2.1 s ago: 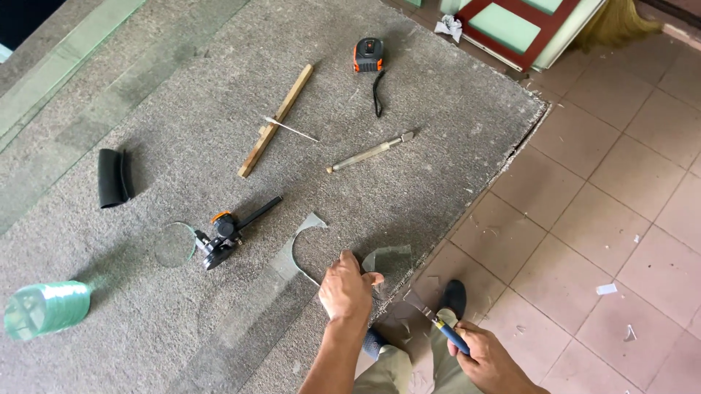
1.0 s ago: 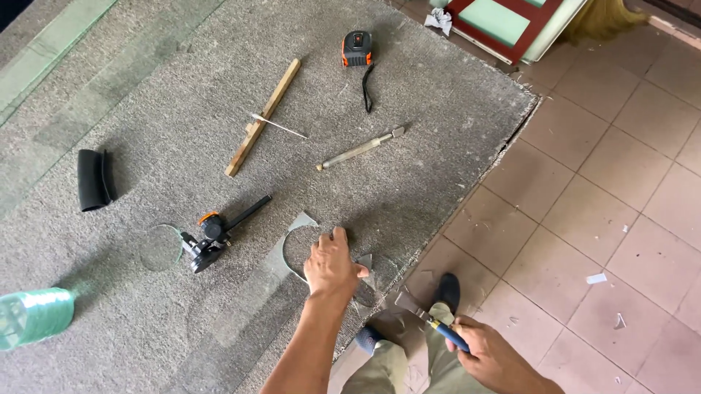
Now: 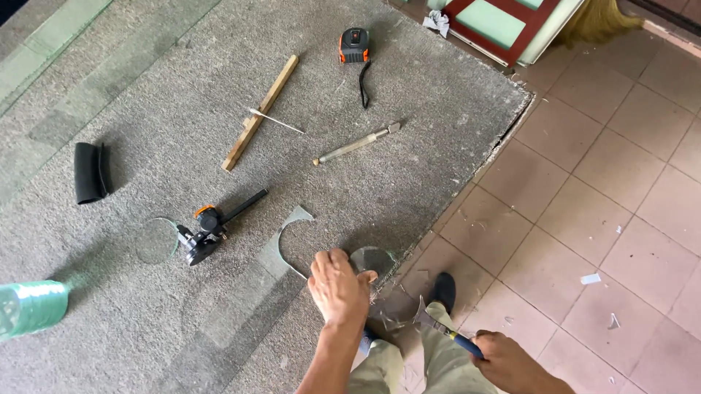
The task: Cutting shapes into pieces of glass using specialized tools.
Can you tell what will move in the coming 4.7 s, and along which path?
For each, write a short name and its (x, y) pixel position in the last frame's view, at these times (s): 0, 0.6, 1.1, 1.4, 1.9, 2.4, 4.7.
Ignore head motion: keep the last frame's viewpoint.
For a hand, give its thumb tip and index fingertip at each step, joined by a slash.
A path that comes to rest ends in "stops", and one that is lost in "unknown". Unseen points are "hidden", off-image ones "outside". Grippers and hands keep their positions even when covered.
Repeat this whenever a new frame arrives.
blue-handled pliers: (451, 334) (442, 293) (444, 284) (444, 283) (448, 298) (436, 302) (419, 227)
clear glass disc: (371, 269) (379, 260) (379, 259) (380, 259) (380, 260) (379, 259) (145, 257)
left hand: (365, 278)/(343, 259) (379, 265)/(361, 227) (381, 265)/(360, 226) (380, 264)/(359, 227) (380, 264)/(358, 225) (380, 264)/(359, 227) (135, 265)/(126, 271)
right hand: (475, 362)/(475, 357) (470, 318)/(457, 311) (474, 301)/(475, 299) (475, 298)/(476, 297) (472, 320)/(461, 308) (461, 329)/(455, 325) unknown

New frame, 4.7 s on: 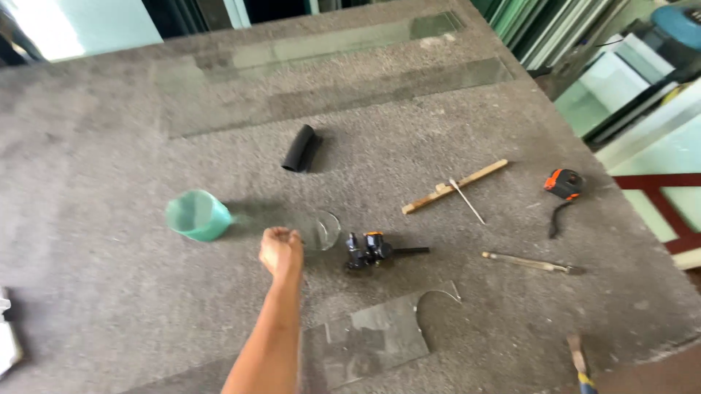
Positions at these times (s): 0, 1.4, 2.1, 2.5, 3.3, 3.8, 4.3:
blue-handled pliers: (583, 377) outside outside outside outside outside hidden
clear glass disc: (307, 233) (322, 236) stops
long clear glass strip: (305, 359) outside outside outside outside outside (281, 376)
left hand: (295, 235)/(285, 234) outside/(432, 386) outside outside outside outside/(435, 375) (413, 373)/(379, 322)

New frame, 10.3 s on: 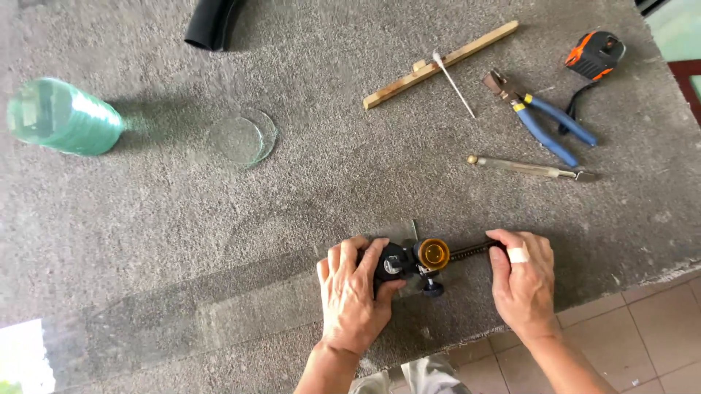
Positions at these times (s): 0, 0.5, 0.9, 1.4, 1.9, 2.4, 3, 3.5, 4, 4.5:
black and orange circle cutter: (423, 263) (420, 264) (403, 266) (417, 262) (419, 257) (415, 260) (405, 259) (423, 259) stops
thin white swab stick: (455, 84) (455, 84) (455, 84) (455, 84) (455, 84) (455, 84) (455, 84) (451, 88) (440, 314) (415, 312)
left hand: (404, 284)/(385, 240) (406, 291)/(388, 246) (404, 287)/(383, 245) (404, 289)/(383, 245) (416, 295)/(381, 237) (411, 284)/(400, 243) (401, 288)/(368, 231) (262, 239)/(197, 229) (278, 233)/(206, 220) (191, 255)/(125, 240)
right hand: (494, 248)/(493, 234) (446, 270)/(453, 246) (387, 274)/(394, 261) (388, 247)/(395, 243) (436, 212)/(435, 203) (513, 242)/(518, 219) (513, 230)/(520, 200) (470, 109)/(468, 111) (465, 340)/(466, 335) (429, 348)/(431, 340)

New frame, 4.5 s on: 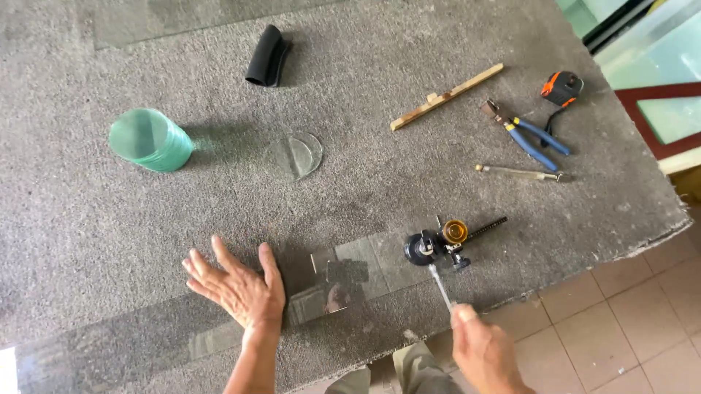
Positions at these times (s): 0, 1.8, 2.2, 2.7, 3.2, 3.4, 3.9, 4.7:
thin white swab stick: (442, 291) hidden hidden hidden hidden (449, 204) (438, 222) (420, 245)
right hand: (458, 318)/(459, 312) (674, 226)/(672, 226) (596, 216)/(595, 217) (575, 223)/(566, 221) (570, 205)/(564, 200) (480, 191)/(479, 190) (450, 206)/(449, 204) (438, 213)/(432, 218)

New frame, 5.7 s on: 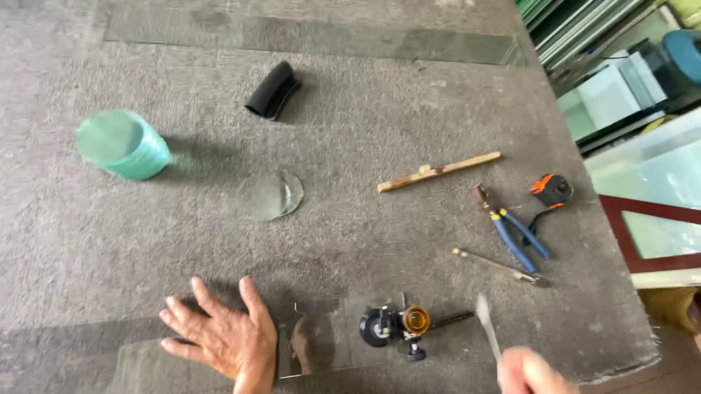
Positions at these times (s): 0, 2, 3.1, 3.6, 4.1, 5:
black and orange circle cutter: (406, 327) (400, 339) (369, 335) (341, 356) (362, 308) (413, 321)
thin white swab stick: (492, 334) (442, 184) stops
left hand: (248, 281)/(190, 281) (241, 283)/(193, 279) (179, 288)/(103, 275) (172, 284)/(102, 273) (171, 285)/(100, 275) (170, 285)/(102, 269)
right hand: (496, 357)/(493, 354) (455, 332)/(467, 329) outside (353, 373)/(319, 323) (340, 309)/(348, 245) (423, 328)/(472, 330)

